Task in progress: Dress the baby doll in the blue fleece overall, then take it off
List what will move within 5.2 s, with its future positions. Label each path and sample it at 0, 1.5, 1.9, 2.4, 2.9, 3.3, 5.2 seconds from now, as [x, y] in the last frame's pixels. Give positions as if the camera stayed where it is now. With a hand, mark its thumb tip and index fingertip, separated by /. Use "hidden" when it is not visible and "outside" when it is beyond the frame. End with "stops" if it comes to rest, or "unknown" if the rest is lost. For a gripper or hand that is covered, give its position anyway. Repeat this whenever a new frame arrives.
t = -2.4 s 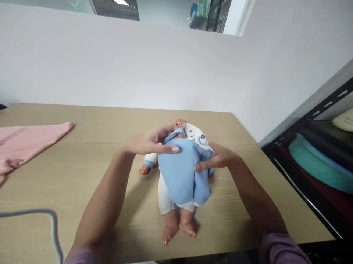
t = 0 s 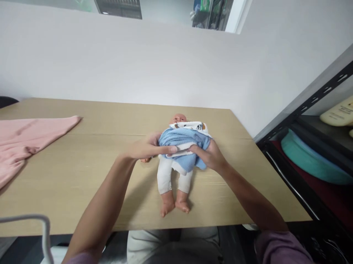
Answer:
blue fleece overall: [184, 143] [171, 203] [172, 190] [176, 188] [180, 190] [181, 190] [186, 178]
right hand: [183, 148]/[178, 136] [174, 203]/[171, 194] [175, 194]/[171, 187] [186, 188]/[184, 177] [187, 188]/[187, 171] [191, 183]/[188, 181] [199, 175]/[190, 174]

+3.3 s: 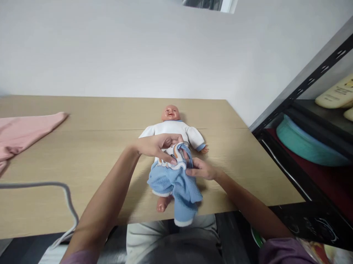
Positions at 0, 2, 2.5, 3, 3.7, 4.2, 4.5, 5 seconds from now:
blue fleece overall: [175, 180] [180, 169] [179, 166] [188, 174] [191, 189] [185, 184] [185, 182] [181, 178]
left hand: [177, 169]/[179, 152] [172, 165]/[177, 166] [168, 173]/[177, 170] [191, 181]/[188, 177] [186, 189]/[184, 181] [185, 185]/[189, 173] [184, 185]/[186, 177] [186, 188]/[181, 177]
right hand: [185, 173]/[183, 172] [193, 165]/[184, 165] [193, 181]/[181, 166] [198, 178]/[195, 171] [200, 195]/[198, 186] [196, 187]/[197, 177] [195, 189]/[200, 175] [194, 183]/[193, 178]

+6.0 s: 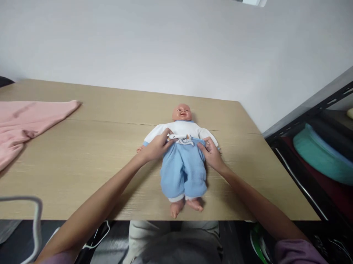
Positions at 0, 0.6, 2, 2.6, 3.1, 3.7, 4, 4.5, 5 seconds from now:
left hand: [178, 141]/[173, 140] [173, 137]/[171, 138] [167, 140]/[165, 142] [168, 135]/[168, 137] [167, 136]/[165, 138] [166, 133]/[165, 135] [165, 136]/[165, 137] [162, 140]/[162, 137] [156, 133]/[156, 134]
right hand: [198, 145]/[201, 148] [199, 142]/[200, 145] [202, 142]/[203, 147] [205, 139]/[204, 141] unknown

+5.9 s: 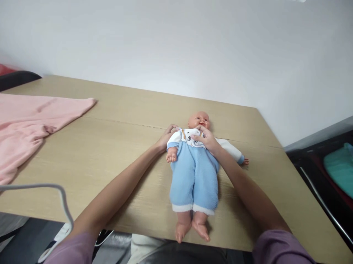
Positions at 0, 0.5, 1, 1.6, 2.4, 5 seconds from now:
right hand: [190, 136]/[196, 133] [197, 135]/[204, 133] [198, 134]/[204, 132] [206, 140]/[211, 144] [234, 156]/[241, 147] [216, 141]/[215, 135]

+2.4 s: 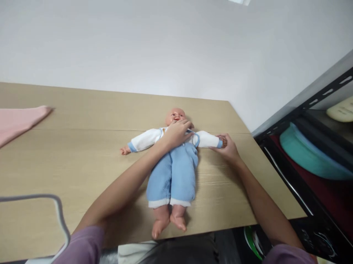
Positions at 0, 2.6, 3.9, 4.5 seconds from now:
left hand: [193, 133]/[192, 129] [181, 131]/[185, 127] [191, 142]/[193, 139] [197, 140]/[197, 133]
right hand: [210, 148]/[216, 138] [191, 136]/[191, 130] [196, 145]/[196, 145] [205, 146]/[211, 126]

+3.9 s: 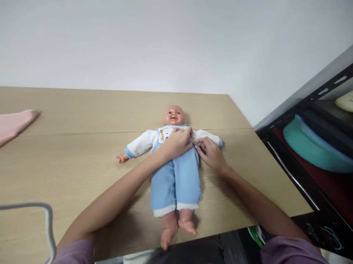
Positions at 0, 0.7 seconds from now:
left hand: [191, 142]/[193, 138] [198, 139]/[198, 131]
right hand: [196, 145]/[197, 144] [207, 146]/[212, 124]

